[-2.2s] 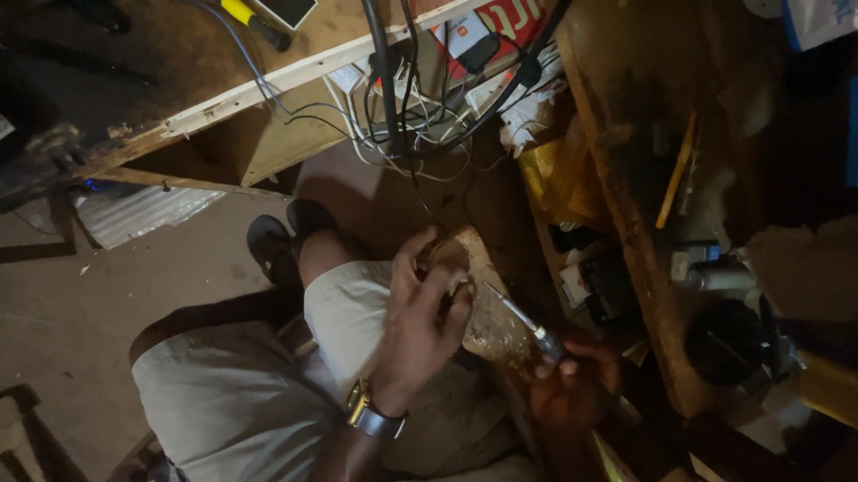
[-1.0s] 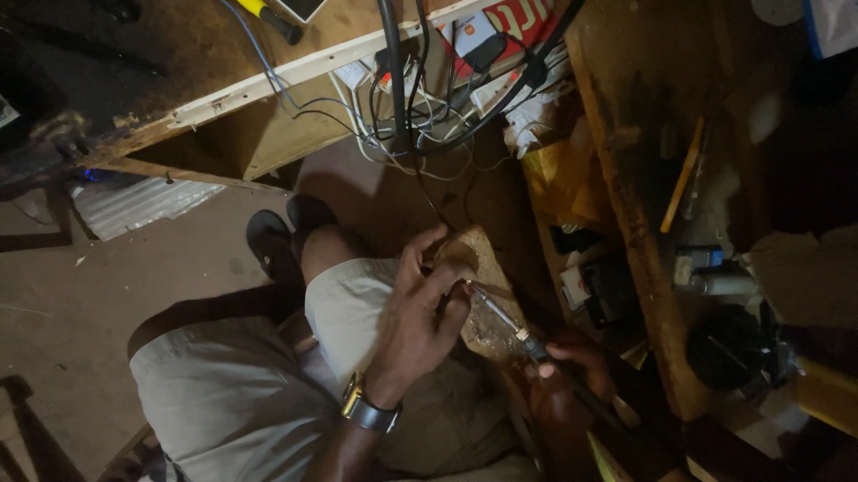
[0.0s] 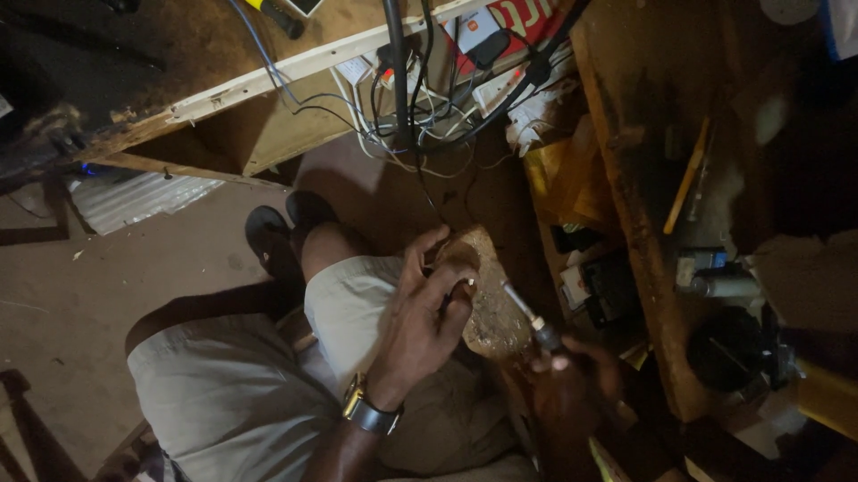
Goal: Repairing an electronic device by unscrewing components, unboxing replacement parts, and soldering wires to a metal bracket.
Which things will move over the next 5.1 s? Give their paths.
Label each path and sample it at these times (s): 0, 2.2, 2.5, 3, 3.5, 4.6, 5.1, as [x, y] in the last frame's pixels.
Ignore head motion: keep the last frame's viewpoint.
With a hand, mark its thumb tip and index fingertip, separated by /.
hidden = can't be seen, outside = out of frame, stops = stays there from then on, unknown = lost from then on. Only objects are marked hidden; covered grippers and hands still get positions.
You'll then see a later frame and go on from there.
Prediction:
right hand: [560, 352]/[562, 347] [556, 367]/[563, 354] [555, 367]/[562, 353] [563, 365]/[575, 348] [554, 347]/[560, 333] [557, 344]/[560, 329] [563, 346]/[570, 327]

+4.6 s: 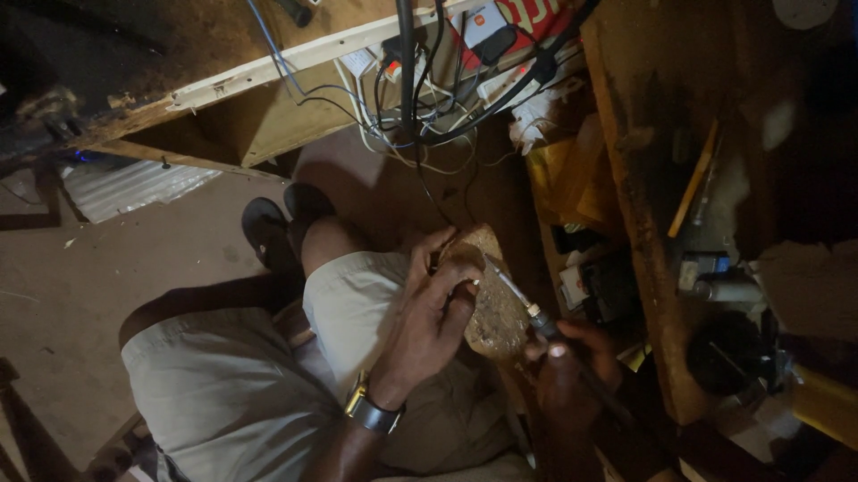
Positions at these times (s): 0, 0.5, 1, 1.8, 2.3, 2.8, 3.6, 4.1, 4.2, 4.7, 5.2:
soldering iron: [543, 325] [546, 326] [546, 324] [547, 348] [543, 350] [543, 350] [537, 356] [536, 357] [536, 356] [540, 334] [540, 331]
right hand: [559, 346]/[562, 331] [565, 348]/[572, 328] [566, 344]/[568, 326] [565, 365]/[569, 353] [561, 365]/[567, 355] [561, 369]/[564, 357] [552, 366]/[564, 379] [546, 390]/[552, 367] [547, 389]/[553, 367] [552, 344]/[539, 356] [547, 353]/[556, 342]

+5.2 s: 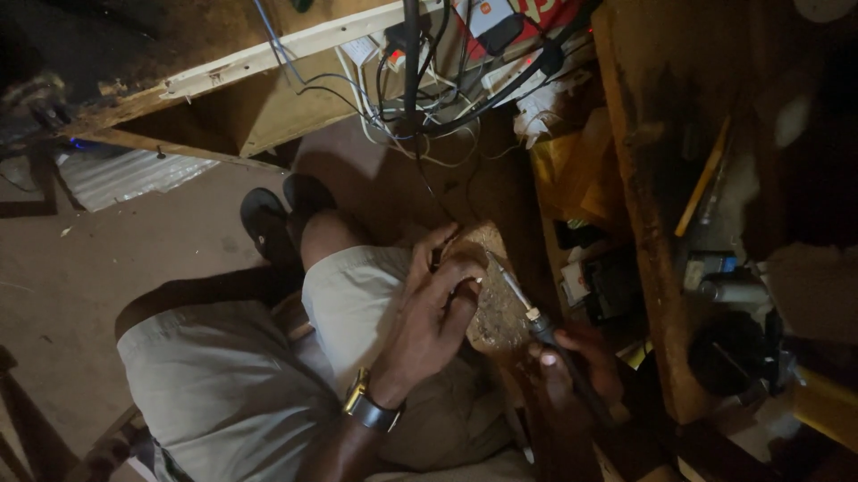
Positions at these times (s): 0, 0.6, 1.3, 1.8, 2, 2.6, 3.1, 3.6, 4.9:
soldering iron: [542, 329] [549, 331] [544, 330] [545, 328] [548, 329] [549, 327] [553, 347] stops
right hand: [549, 351]/[558, 340] [559, 355]/[568, 340] [560, 341]/[546, 337] [557, 351]/[564, 338] [562, 355]/[566, 338] [559, 350]/[564, 333] [573, 359]/[562, 362] [560, 370]/[559, 360] [559, 373]/[566, 355]

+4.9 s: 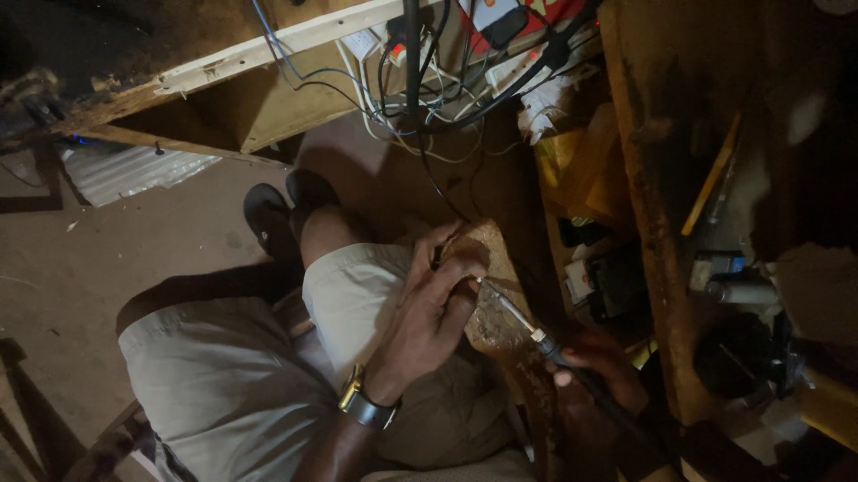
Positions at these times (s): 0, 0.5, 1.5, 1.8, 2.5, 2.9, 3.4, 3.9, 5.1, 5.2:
soldering iron: [548, 348] [550, 347] [551, 346] [550, 346] [553, 345] [549, 346] [565, 343] [580, 328] hidden hidden
left hand: [461, 292]/[482, 274] [464, 291]/[482, 274] [463, 291]/[483, 274] [463, 291]/[483, 274] [463, 290]/[481, 276] [461, 292]/[479, 275] [413, 298]/[443, 270] [414, 304]/[428, 284] [270, 330]/[284, 323] [271, 329]/[282, 320]
right hand: [560, 375]/[567, 356] [565, 369]/[569, 354] [567, 373]/[574, 352] [566, 369]/[571, 353] [569, 367]/[569, 354] [564, 370]/[570, 351] [585, 360]/[586, 346] [605, 354]/[604, 332] outside outside

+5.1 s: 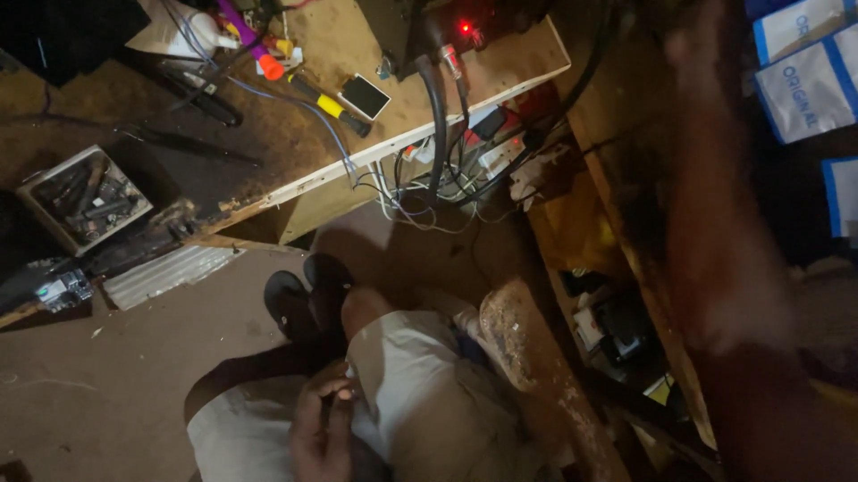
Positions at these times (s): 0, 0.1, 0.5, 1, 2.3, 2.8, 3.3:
tiny metal connector: hidden hidden hidden hidden [144, 349] [156, 332] hidden
left hand: [345, 393]/[353, 386] [344, 392]/[350, 384] [364, 391]/[372, 383] [357, 415]/[368, 402] [143, 352]/[160, 360] [143, 338]/[168, 329] [175, 332]/[169, 326]
right hand: [711, 61]/[698, 30] outside [549, 307]/[546, 312] [518, 339]/[520, 330] [142, 358]/[137, 350] [154, 333]/[155, 321] [190, 315]/[192, 302]

